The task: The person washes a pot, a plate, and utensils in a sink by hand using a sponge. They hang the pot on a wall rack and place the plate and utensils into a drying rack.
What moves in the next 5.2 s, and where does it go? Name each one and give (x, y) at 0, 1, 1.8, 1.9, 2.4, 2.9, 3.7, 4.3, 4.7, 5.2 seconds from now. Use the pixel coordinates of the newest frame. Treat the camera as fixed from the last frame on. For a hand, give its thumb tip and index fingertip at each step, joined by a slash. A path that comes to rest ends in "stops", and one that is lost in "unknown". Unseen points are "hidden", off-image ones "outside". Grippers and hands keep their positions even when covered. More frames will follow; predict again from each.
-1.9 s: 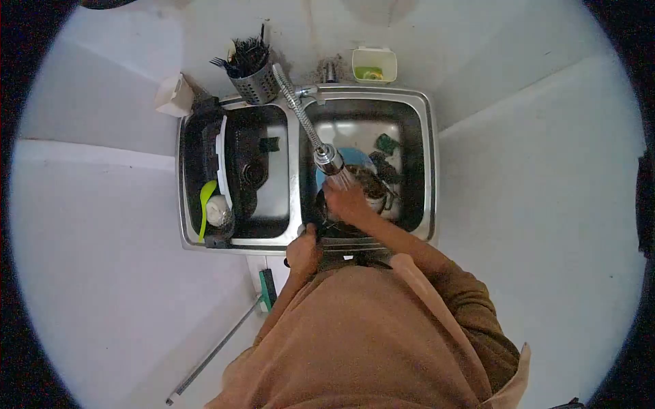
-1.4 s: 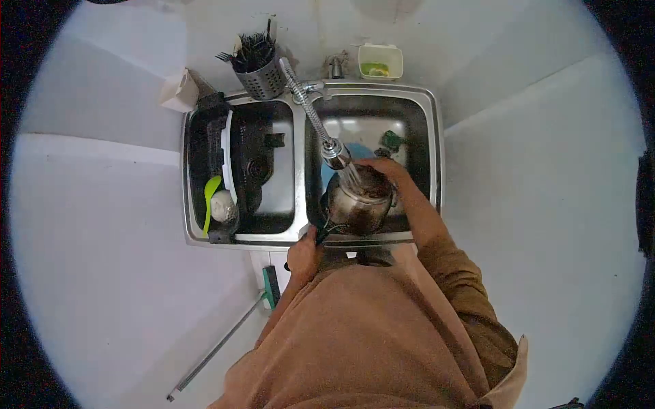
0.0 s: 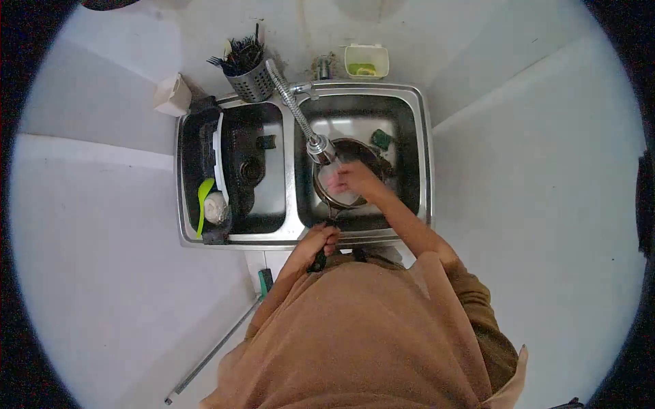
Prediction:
steel saucepan with black handle: (346, 176) (350, 182) (335, 194) (332, 195) (312, 176) (320, 166) (351, 189) (377, 204) (356, 176) (332, 186)
left hand: (336, 227)/(329, 236) (340, 237)/(333, 245) (339, 247)/(340, 247) (341, 249)/(341, 249) (333, 236)/(329, 235) (332, 232)/(327, 230) (317, 233)/(325, 239) (335, 240)/(338, 245) (326, 232)/(329, 227) (303, 256)/(297, 245)
right hand: (337, 176)/(332, 177) (322, 177)/(320, 180) (327, 166)/(335, 165) (331, 168)/(338, 165) (348, 178)/(346, 177) (352, 187)/(349, 186) (351, 202)/(357, 191) (352, 202)/(355, 190) (356, 193)/(359, 185) (358, 212)/(360, 204)

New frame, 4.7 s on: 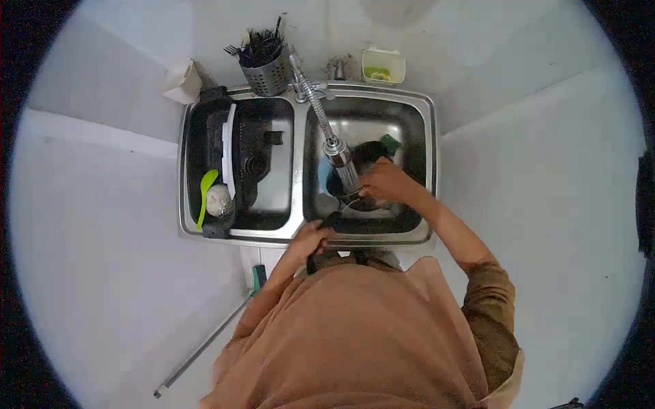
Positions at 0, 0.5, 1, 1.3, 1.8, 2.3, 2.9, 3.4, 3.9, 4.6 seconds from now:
steel saucepan with black handle: (366, 180) (343, 188) (356, 176) (366, 189) (359, 190) (358, 193) (358, 184) (379, 201) (400, 202) (391, 196)
left hand: (332, 233)/(335, 228) (309, 256)/(303, 245) (314, 235)/(309, 222) (318, 246)/(313, 232) (312, 249)/(306, 236) (314, 249)/(307, 238) (315, 242)/(308, 230) (320, 242)/(315, 228) (340, 233)/(332, 222) (337, 213)/(335, 199)
right hand: (366, 197)/(369, 188) (366, 215)/(369, 208) (374, 203)/(379, 197) (379, 215)/(383, 207) (374, 215)/(377, 208) (373, 217)/(375, 208) (375, 208)/(377, 198) (370, 204)/(377, 194) (379, 187)/(381, 178) (387, 194)/(392, 188)

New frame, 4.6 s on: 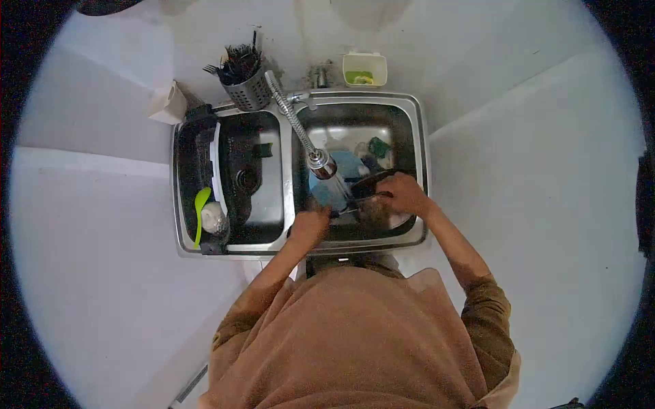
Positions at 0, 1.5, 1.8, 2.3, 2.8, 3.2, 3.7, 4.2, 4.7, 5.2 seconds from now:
steel saucepan with black handle: (381, 201) (381, 195) (378, 177) (397, 186) (414, 213) (404, 234) (412, 222) (423, 226) hidden hidden
left hand: (329, 222)/(326, 209) (351, 245)/(344, 236) (351, 237)/(346, 222) (352, 236)/(352, 214) (365, 202)/(363, 198) (324, 191)/(334, 185) (295, 208)/(305, 204) (276, 204)/(288, 197) (264, 201)/(276, 195) (243, 204)/(256, 197)
right hand: (376, 201)/(381, 193) (343, 100)/(347, 99) (368, 227)/(362, 215) (365, 226)/(354, 210) (381, 233)/(382, 211) (415, 193)/(425, 180) (402, 150)/(415, 146) (420, 153)/(432, 148) unknown

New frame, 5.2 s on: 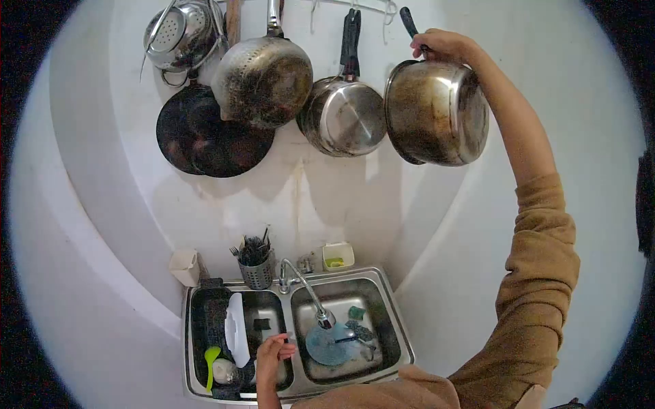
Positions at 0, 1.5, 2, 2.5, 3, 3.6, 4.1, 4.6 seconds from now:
steel saucepan with black handle: (436, 112) (410, 120) (410, 135) (409, 153) hidden hidden hidden hidden
green and yellow sponge: (355, 313) (355, 313) (355, 313) (355, 313) (355, 313) (355, 313) (355, 310) (342, 335)
black-handled utensil: (344, 339) (344, 339) (344, 339) (344, 339) (344, 339) (333, 352) (323, 351) (328, 348)
right hand: (412, 45)/(419, 57) (394, 60)/(394, 69) unknown

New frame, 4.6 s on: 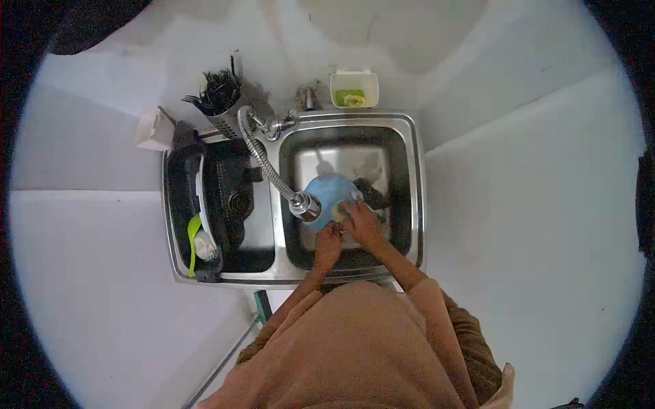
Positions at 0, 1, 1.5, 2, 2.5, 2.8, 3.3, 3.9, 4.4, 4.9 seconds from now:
green and yellow sponge: (342, 211) (352, 199) (344, 211) (357, 230) (372, 214) (378, 221) (380, 222) (361, 204) (358, 200) (412, 233)
silver utensil: hidden hidden hidden hidden hidden hidden hidden (337, 214) (345, 227) hidden
left hand: (337, 225)/(341, 227) (332, 233)/(335, 239) (332, 229)/(335, 233) (328, 239)/(324, 232) (328, 247)/(325, 242) (337, 251)/(333, 246) (329, 222)/(328, 212) (332, 233)/(335, 234) (337, 235)/(338, 238) (342, 244)/(340, 238)
right hand: (348, 220)/(346, 203) (355, 196)/(349, 199) (337, 216)/(337, 215) (355, 233)/(359, 227) (371, 218)/(375, 208) (377, 226)/(383, 214) (376, 224)/(386, 214) (360, 205)/(356, 205) (353, 202)/(355, 203) (408, 234)/(408, 229)

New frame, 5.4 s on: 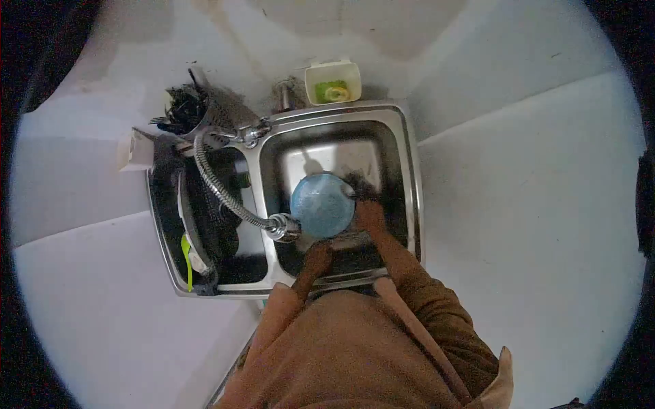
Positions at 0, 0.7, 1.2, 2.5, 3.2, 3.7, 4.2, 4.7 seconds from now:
light blue plate: (322, 204) (322, 204) (322, 204) (322, 204) (314, 194) (312, 214) (318, 234) (308, 240)
green and yellow sponge: (392, 229) (361, 219) (354, 199) hidden (339, 228) (350, 230) (313, 261) (336, 241)
metal spoon: (351, 194) (346, 214) (332, 229) hidden hidden hidden hidden hidden
left hand: (330, 251)/(329, 245) (345, 226)/(347, 228) (329, 247)/(333, 245) (317, 239)/(311, 231) (296, 218)/(289, 211) (298, 225)/(288, 216) (290, 246)/(294, 242) (277, 251)/(285, 240)
right hand: (359, 214)/(362, 206) (361, 230)/(365, 214) (349, 200)/(347, 194) (355, 212)/(359, 210) (338, 216)/(340, 220) (350, 232)/(348, 224) (322, 264)/(316, 250) (340, 258)/(333, 245)

